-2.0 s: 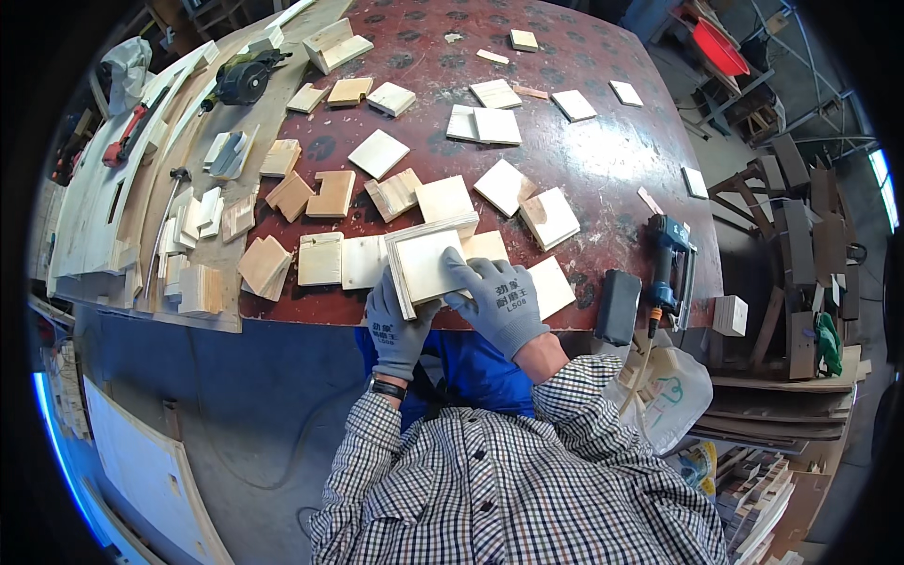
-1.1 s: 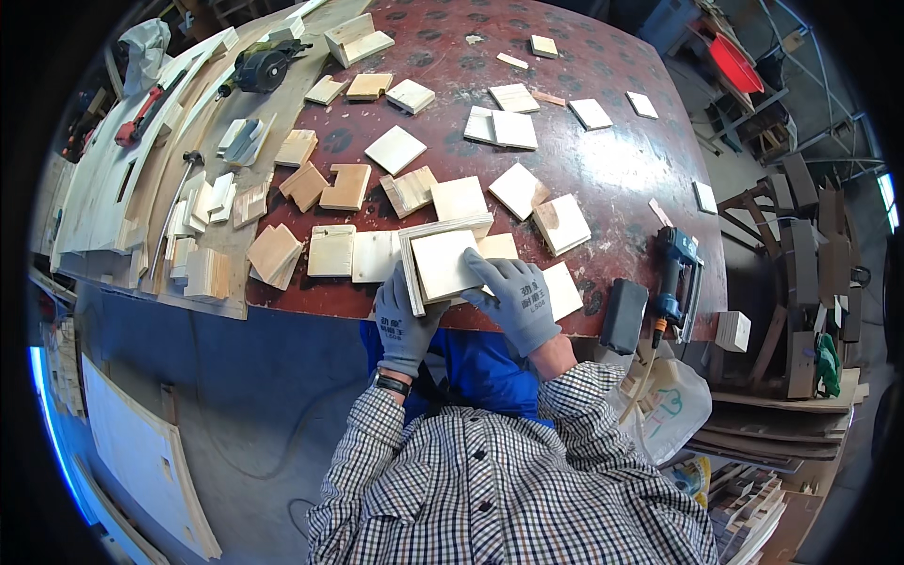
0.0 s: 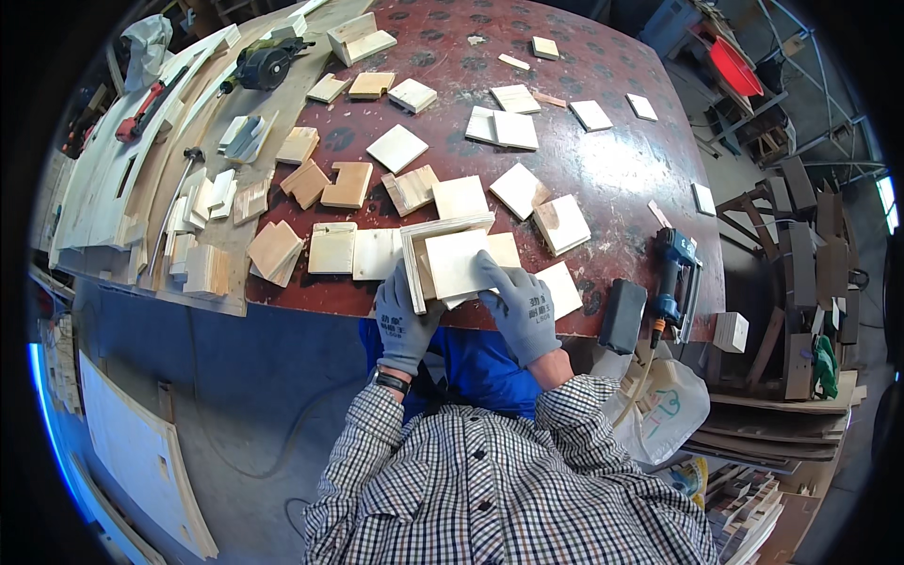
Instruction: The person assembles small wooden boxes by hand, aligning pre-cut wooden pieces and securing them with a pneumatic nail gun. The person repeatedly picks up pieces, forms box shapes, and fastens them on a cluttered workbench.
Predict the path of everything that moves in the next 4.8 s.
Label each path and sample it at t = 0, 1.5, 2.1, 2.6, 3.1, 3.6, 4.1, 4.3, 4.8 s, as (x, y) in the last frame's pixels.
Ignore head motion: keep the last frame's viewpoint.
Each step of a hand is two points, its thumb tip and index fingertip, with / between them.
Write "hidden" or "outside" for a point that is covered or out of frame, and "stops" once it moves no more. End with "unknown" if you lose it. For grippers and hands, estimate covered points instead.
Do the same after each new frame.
square pale wooden panel: (460, 263) (451, 267) (445, 262) (443, 261) (441, 259) (439, 260) (437, 260) stops
left hand: (445, 299)/(404, 261) (451, 300)/(406, 261) (447, 301)/(404, 259) (432, 301)/(396, 258) (428, 267)/(395, 245) (426, 268)/(393, 248) (429, 271)/(393, 245) (416, 269)/(388, 247) (435, 307)/(395, 249)
right hand: (482, 298)/(484, 256) (452, 277)/(491, 237) (437, 298)/(479, 230) (442, 301)/(480, 231) (447, 299)/(476, 239) (450, 296)/(475, 236) (443, 306)/(474, 235) stops

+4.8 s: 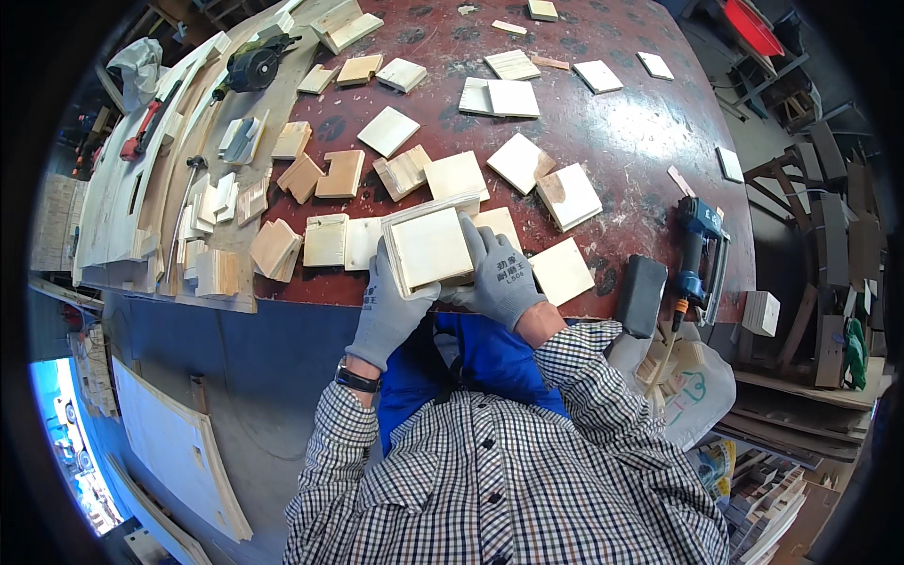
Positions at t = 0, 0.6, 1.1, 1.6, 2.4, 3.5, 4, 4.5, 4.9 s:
square pale wooden panel: (431, 247) (434, 247) (436, 246) (434, 245) (433, 247) (430, 250) (430, 247) (437, 247) (451, 237)
left hand: (437, 291)/(392, 234) (443, 298)/(391, 241) (438, 282)/(422, 245) (438, 282)/(419, 246) (438, 286)/(418, 252) (422, 294)/(417, 252) (424, 286)/(413, 248) (438, 288)/(426, 247) (449, 282)/(434, 241)
right hand: (446, 292)/(467, 215) (454, 283)/(472, 218) (457, 284)/(470, 218) (458, 280)/(470, 229) (460, 284)/(469, 233) (446, 287)/(464, 237) (449, 285)/(465, 241) (457, 283)/(475, 237) (471, 277)/(480, 230)

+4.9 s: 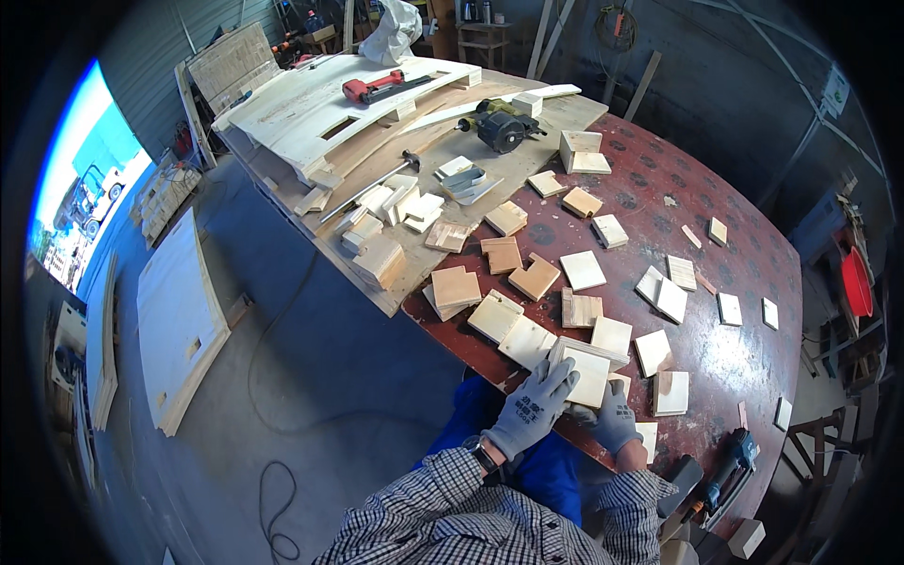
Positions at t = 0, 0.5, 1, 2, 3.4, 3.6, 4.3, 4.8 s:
square pale wooden panel: (585, 377) (586, 376) (588, 375) (565, 374) (558, 376) stops
thin pinkish-white wood strip: (742, 415) (742, 415) (742, 415) hidden (734, 404) (733, 404) (725, 406) hidden
left hand: (560, 407)/(573, 373) (563, 401)/(577, 371) (566, 399)/(579, 368) (544, 395)/(550, 364) (544, 401)/(545, 365) (546, 403)/(547, 367) stops
right hand: (569, 412)/(594, 383) (577, 410)/(599, 382) (580, 409)/(603, 381) (733, 396)/(738, 381) (728, 415)/(739, 403) (728, 416)/(741, 408) (726, 398)/(736, 397) (703, 382)/(704, 378)

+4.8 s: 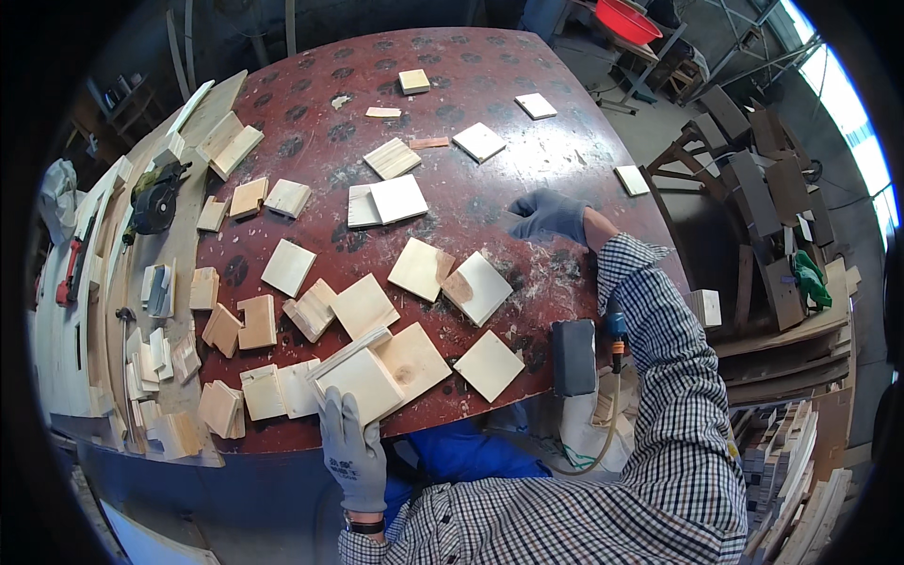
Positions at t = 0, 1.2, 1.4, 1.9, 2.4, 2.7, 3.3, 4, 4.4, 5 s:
square pale wooden panel: (359, 388) (365, 389) (373, 399) (383, 418) (397, 400) (378, 382) (362, 376) (356, 374) (357, 377) (350, 373)
thin reddish wood strip: (429, 143) (429, 143) (433, 144) (405, 100) (430, 103) (455, 108) (492, 343) (485, 374) (444, 384) (412, 369)
thin pale wood strip: (383, 112) (383, 112) (383, 112) (383, 112) (403, 168) (424, 224) (477, 360) (484, 392) stops
left hand: (373, 422)/(346, 393) (380, 424)/(353, 397) (386, 429)/(361, 405) (390, 440)/(374, 422) (397, 424)/(377, 413) (386, 420)/(364, 389) (375, 411)/(348, 384) (367, 409)/(341, 382) (370, 410)/(339, 382) (347, 401)/(325, 375)
right hand: (512, 235)/(511, 226) (454, 159)/(454, 143) (437, 136)/(437, 125) (404, 111)/(409, 104) (405, 126)/(413, 118) (450, 123)/(456, 114) (487, 354)/(496, 340) (485, 357)/(480, 365) (445, 385)/(435, 372) (401, 364)/(406, 362)

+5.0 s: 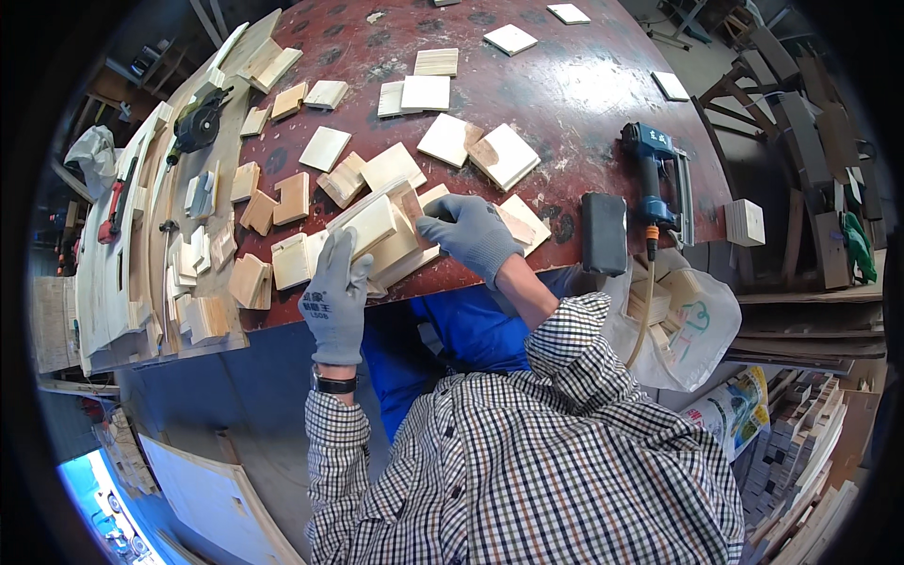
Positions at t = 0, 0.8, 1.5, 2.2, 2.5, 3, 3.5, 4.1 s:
square pale wooden panel: (367, 230) (305, 252) (300, 300) (311, 310) stops
thin reddish wood strip: (428, 226) (389, 224) (394, 229) (394, 229) (394, 229) (394, 229) hidden hidden
thin pale wood strip: (516, 226) (516, 226) (505, 221) (517, 215) (512, 223) (518, 206) (377, 232) (374, 243)
left hand: (362, 258)/(343, 232) (295, 288)/(288, 272) (298, 338)/(289, 316) (305, 346)/(297, 326) (306, 347)/(297, 327) (308, 348)/(299, 327) stops
right hand: (418, 222)/(425, 227) (392, 232)/(410, 233) (521, 222)/(530, 213) (530, 229)/(526, 208) (523, 242)/(519, 219) (529, 220)/(525, 203) (394, 241)/(395, 216) (385, 233)/(399, 226)

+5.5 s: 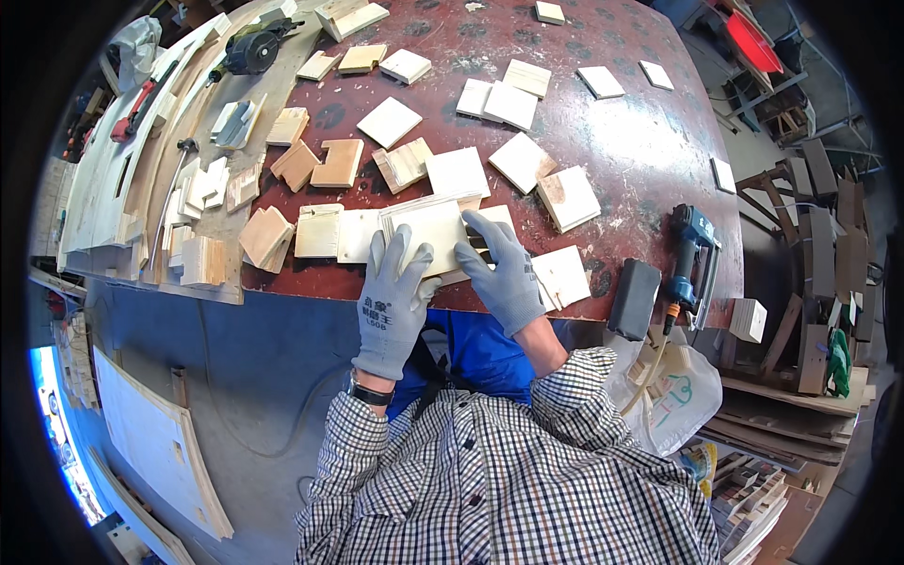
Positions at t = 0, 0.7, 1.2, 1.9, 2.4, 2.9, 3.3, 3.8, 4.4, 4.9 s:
square pale wooden panel: (428, 239) (429, 237) (433, 243) (433, 243) (427, 242) (432, 237) (431, 231) (425, 226) (420, 227) (394, 198)
left hand: (435, 282)/(425, 249) (431, 282)/(423, 247) (427, 264)/(419, 216) (439, 281)/(415, 212) (435, 274)/(412, 208) (424, 274)/(415, 210) (421, 261)/(414, 202) (411, 261)/(409, 198) (419, 259)/(405, 199) (390, 240)/(374, 188)
right hand: (459, 246)/(466, 219) (458, 240)/(461, 211) (455, 249)/(461, 217) (463, 288)/(462, 250) (443, 291)/(456, 232) (467, 284)/(457, 215) (473, 259)/(456, 228) (469, 223)/(454, 242) (464, 249)/(451, 225) (455, 238)/(461, 220)

